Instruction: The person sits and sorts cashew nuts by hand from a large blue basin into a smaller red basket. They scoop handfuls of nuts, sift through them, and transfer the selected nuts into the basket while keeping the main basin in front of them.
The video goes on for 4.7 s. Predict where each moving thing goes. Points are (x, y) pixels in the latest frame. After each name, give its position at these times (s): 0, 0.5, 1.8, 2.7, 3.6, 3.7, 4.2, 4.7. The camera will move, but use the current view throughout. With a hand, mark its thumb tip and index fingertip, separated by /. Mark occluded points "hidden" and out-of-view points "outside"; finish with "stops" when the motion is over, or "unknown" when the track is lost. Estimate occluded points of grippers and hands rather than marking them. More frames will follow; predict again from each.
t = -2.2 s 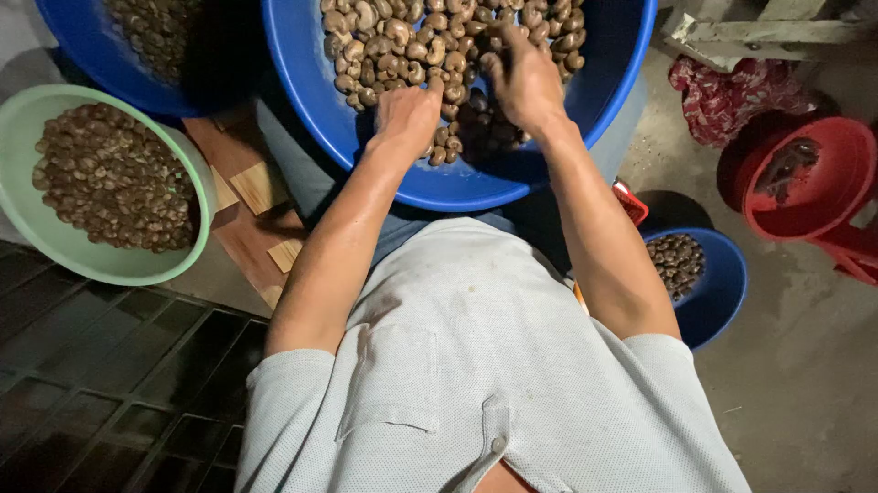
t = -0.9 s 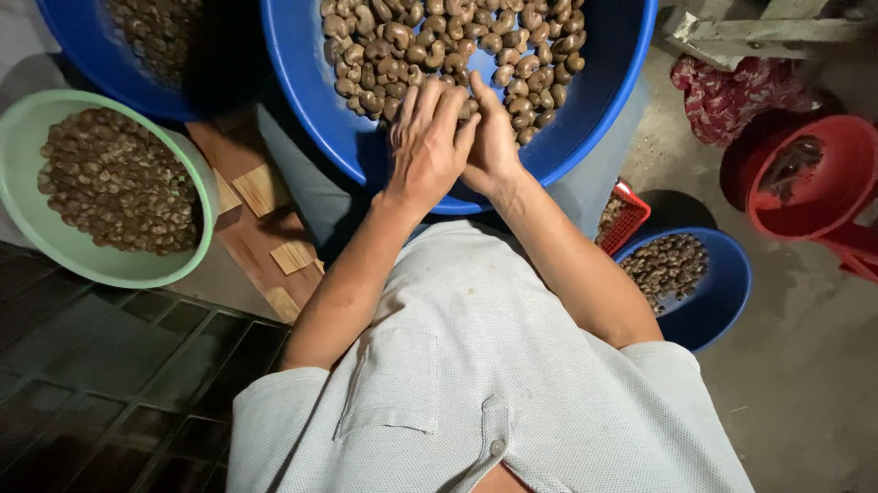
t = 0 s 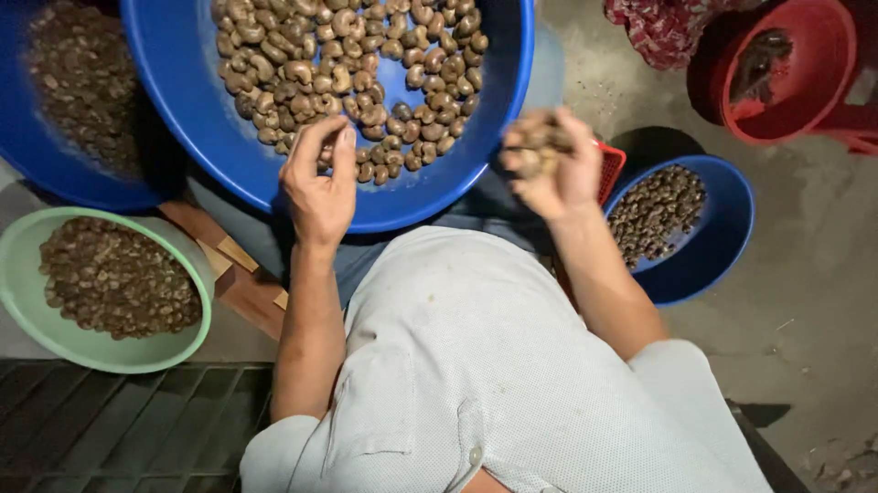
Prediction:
handful of cashew nuts: (538, 148) (681, 222) hidden hidden hidden hidden hidden hidden
left hand: (345, 132)/(347, 122) (429, 128)/(432, 113) (422, 91)/(422, 74) (416, 126)/(428, 117) (231, 93)/(224, 76) (240, 78)/(239, 107) (301, 131)/(295, 96) (314, 120)/(318, 96)
right hand: (560, 107)/(524, 122) (710, 206)/(697, 210) (573, 107)/(582, 82) (445, 94)/(440, 84) (454, 103)/(447, 89) (446, 121)/(444, 87) (411, 88)/(397, 88) (384, 103)/(384, 108)

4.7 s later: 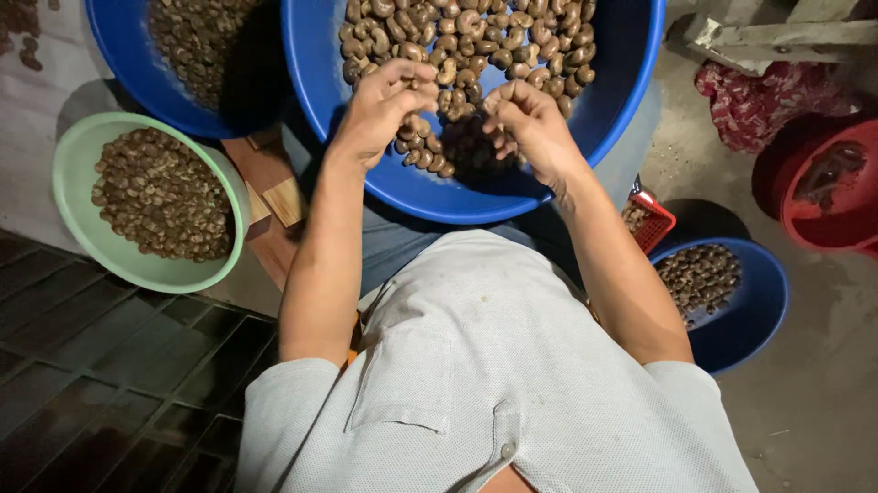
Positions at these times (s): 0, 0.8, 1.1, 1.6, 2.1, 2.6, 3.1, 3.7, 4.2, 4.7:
handful of cashew nuts: hidden hidden hidden (497, 125) (516, 118) (517, 118) (519, 117) (519, 117) (514, 120) (512, 121)
left hand: (423, 101)/(434, 80) (468, 138)/(470, 111) (462, 123)/(466, 110) (399, 101)/(395, 86) (372, 105)/(381, 88) (397, 112)/(407, 101) (400, 130)/(438, 127) (432, 107)/(434, 100) (418, 82)/(410, 100) (402, 140)/(401, 148)
right hand: (492, 104)/(489, 109) (475, 113)/(467, 109) (473, 113)/(462, 108) (490, 108)/(481, 101) (518, 89)/(505, 94) (519, 92)/(507, 90) (522, 91)/(510, 89) (520, 92)/(509, 89) (515, 95)/(506, 92) (514, 100)/(503, 94)

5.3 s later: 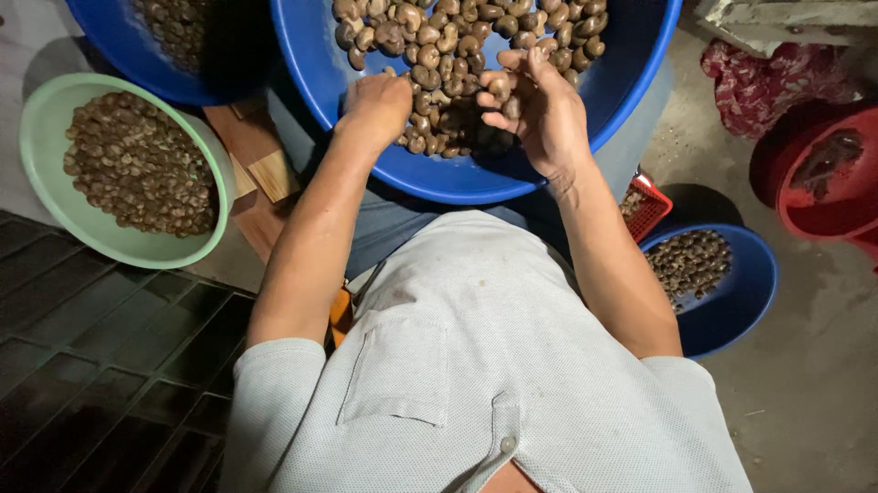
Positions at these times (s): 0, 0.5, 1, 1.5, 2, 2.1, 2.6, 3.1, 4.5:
left hand: (381, 104)/(396, 113) (476, 81)/(470, 85) (457, 48)/(465, 46) (377, 78)/(392, 68) (412, 89)/(456, 56) (425, 99)/(459, 68) (424, 105)/(437, 108) (418, 115)/(447, 117) (442, 126)/(480, 77)
right hand: (537, 53)/(501, 61) (516, 60)/(480, 71) (524, 56)/(487, 71) (518, 56)/(506, 80) (521, 55)/(510, 77) (517, 58)/(509, 77) stops

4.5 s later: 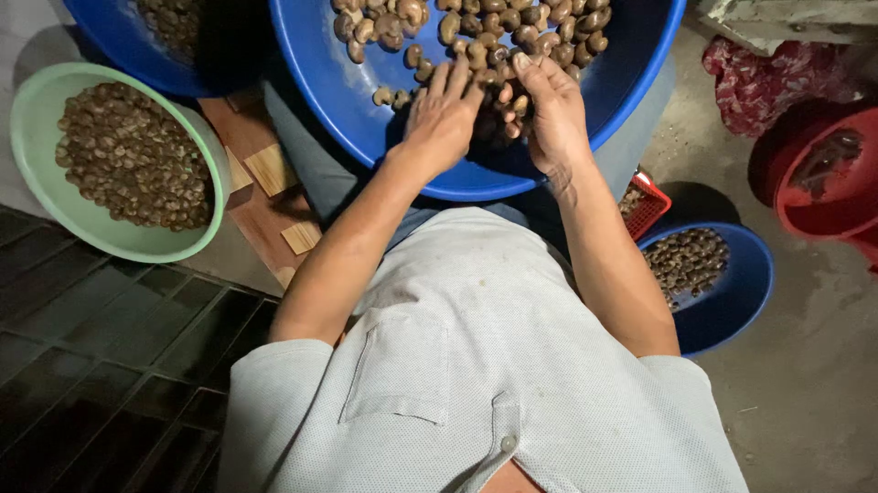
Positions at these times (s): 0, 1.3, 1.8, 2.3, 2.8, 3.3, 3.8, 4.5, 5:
handful of cashew nuts: (520, 103) (518, 104) (519, 104) (518, 106) hidden hidden hidden (472, 133) (477, 133)
left hand: (444, 123)/(483, 73) (436, 106)/(441, 82) (390, 49)/(430, 28) (412, 8)/outside (357, 14)/(377, 29) (303, 20)/(331, 47) (401, 76)/(386, 64) (442, 87)/(430, 94) (400, 68)/(398, 45)
right hand: (518, 57)/(512, 76) (517, 60)/(510, 76) (516, 61)/(512, 79) (517, 62)/(511, 78) (477, 89)/(484, 112) (408, 102)/(398, 85) (423, 113)/(422, 110) (470, 102)/(455, 122) (474, 93)/(453, 111)

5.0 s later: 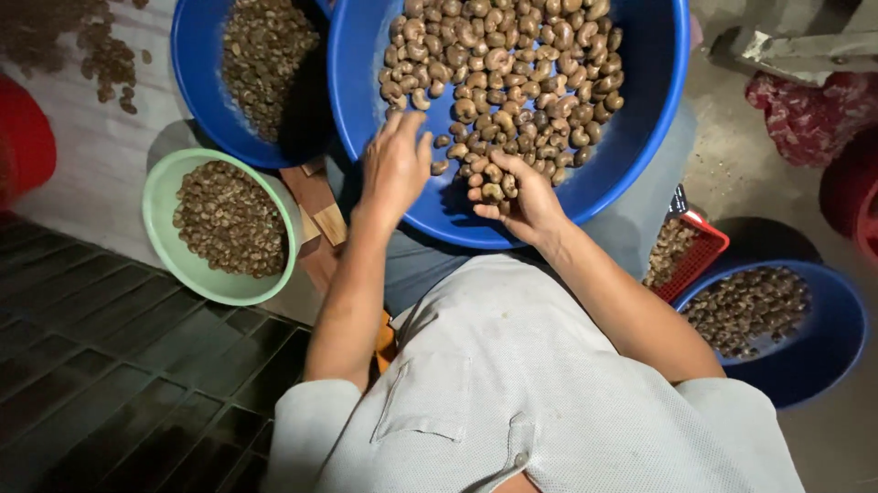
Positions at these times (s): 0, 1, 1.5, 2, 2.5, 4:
handful of cashew nuts: (497, 185) (523, 179) (517, 179) (511, 183) stops
left hand: (428, 137)/(425, 120) (429, 152)/(426, 141) (451, 169)/(451, 137) (452, 177)/(447, 155) (450, 184)/(450, 168) (531, 193)/(537, 179)
right hand: (492, 152)/(475, 168) (527, 144)/(501, 155) (518, 145)/(497, 155) (510, 149)/(492, 160) (510, 150)/(494, 160) (522, 152)/(498, 150)

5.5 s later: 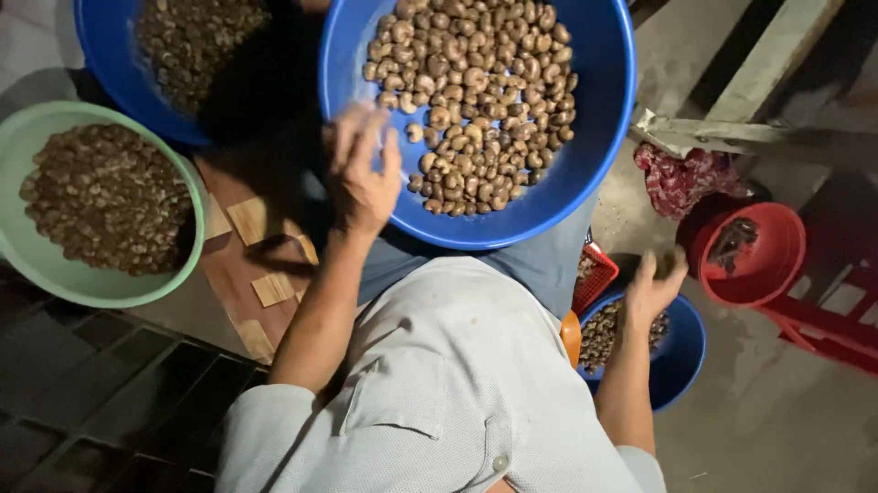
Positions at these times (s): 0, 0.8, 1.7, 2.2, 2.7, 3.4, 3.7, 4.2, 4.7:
left hand: (390, 129)/(387, 114) (317, 135)/(308, 100) (313, 128)/(312, 115) (309, 138)/(304, 134) (311, 125)/(305, 124) (313, 125)/(319, 118) (314, 125)/(325, 120) (295, 121)/(296, 116) (383, 91)/(388, 75)
right hand: (647, 251)/(678, 247) (427, 200)/(421, 165) (472, 179)/(464, 159) (474, 214)/(474, 193) (490, 154)/(486, 126) (478, 153)/(492, 121) (520, 108)/(516, 105) (479, 134)/(490, 125) (494, 143)/(501, 153)

